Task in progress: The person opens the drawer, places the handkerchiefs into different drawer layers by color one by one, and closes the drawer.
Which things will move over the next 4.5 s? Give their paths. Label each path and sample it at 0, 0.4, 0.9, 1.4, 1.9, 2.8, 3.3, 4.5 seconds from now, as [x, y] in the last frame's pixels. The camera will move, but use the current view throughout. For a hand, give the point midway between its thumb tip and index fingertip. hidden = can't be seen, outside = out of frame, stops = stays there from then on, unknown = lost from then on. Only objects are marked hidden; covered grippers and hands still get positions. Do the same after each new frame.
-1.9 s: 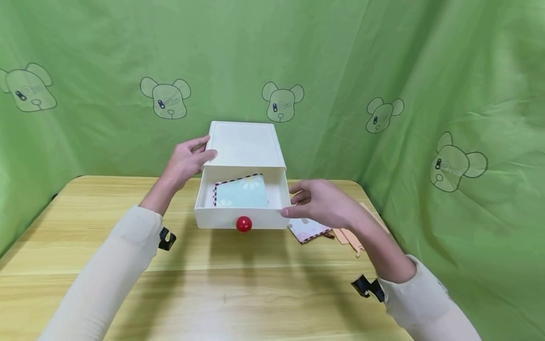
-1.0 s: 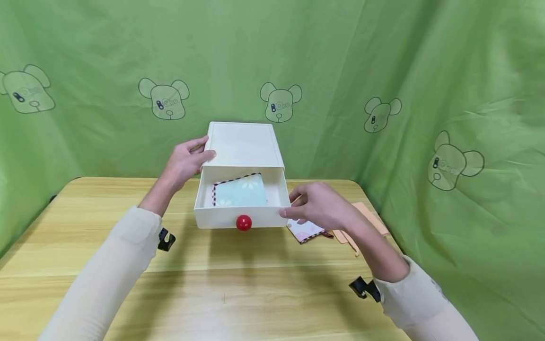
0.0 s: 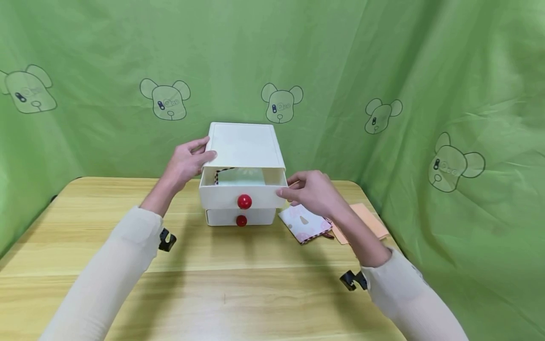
white drawer with red knob: [244, 190] [244, 187] [244, 186] [244, 183] stops
right hand: [295, 188] [295, 181] [295, 174] [294, 167] [288, 162] [287, 162] [287, 163] [294, 177]

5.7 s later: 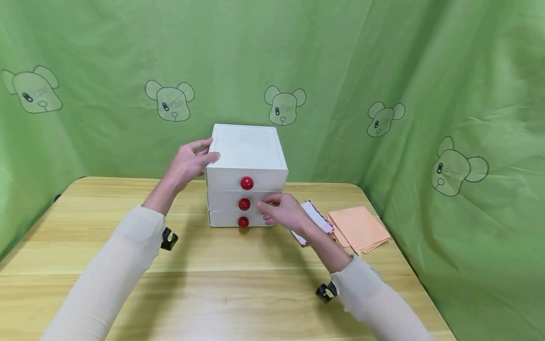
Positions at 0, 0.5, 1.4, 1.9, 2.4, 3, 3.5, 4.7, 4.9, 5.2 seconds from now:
white drawer with red knob: [244, 201] [244, 201] [245, 201] [245, 201] [244, 202] [244, 209] [244, 215] [242, 224] stops
right hand: [271, 204] [261, 207] [256, 202] [256, 202] [256, 205] [255, 216] [255, 224] [254, 241] stops

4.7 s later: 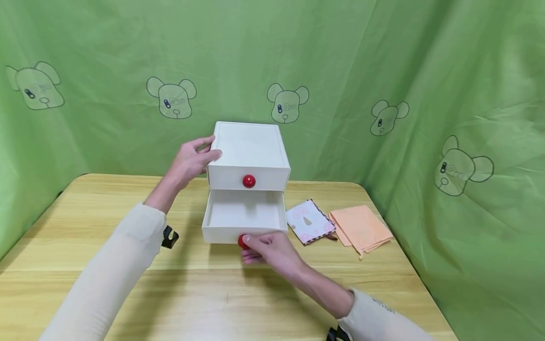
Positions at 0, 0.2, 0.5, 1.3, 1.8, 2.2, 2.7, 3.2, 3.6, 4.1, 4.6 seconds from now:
right hand: [256, 240] [255, 241] [256, 241] [256, 244] [257, 251] [264, 255] [270, 254] [285, 257] [310, 236] [320, 197] [325, 194]

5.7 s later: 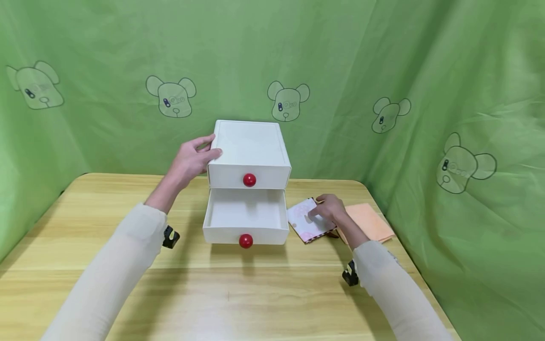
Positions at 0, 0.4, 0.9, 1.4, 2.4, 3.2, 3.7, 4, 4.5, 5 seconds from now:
pink and white handkerchief with striped trim: [309, 220] [310, 220] [310, 220] [310, 221] [309, 218] [310, 205] [312, 197] [312, 196] [308, 194] [305, 196]
right hand: [326, 206] [326, 209] [326, 209] [326, 209] [326, 204] [331, 198] [331, 187] [331, 186] [329, 183] [326, 178]

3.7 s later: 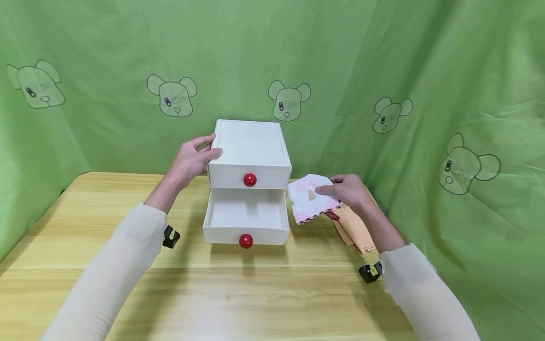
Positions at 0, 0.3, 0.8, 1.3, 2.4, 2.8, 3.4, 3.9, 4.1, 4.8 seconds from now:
pink and white handkerchief with striped trim: [312, 197] [312, 197] [311, 194] [308, 195] [281, 196] [275, 198] [265, 204] [260, 208] [260, 210] [258, 212]
right hand: [332, 188] [332, 187] [330, 184] [327, 178] [300, 184] [295, 188] [287, 195] [284, 205] stops

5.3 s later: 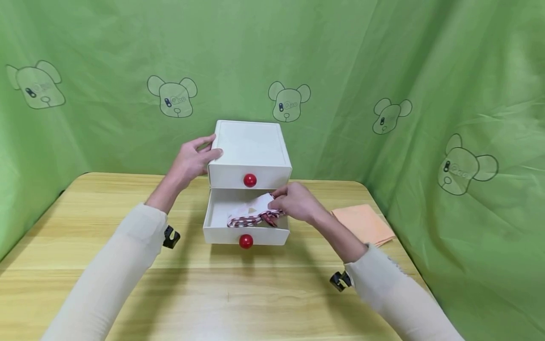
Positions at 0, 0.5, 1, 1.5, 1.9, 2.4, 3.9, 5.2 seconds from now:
right hand: [283, 202] [277, 204] [275, 205] [280, 204] [279, 203] [281, 197] [266, 249] [261, 240]

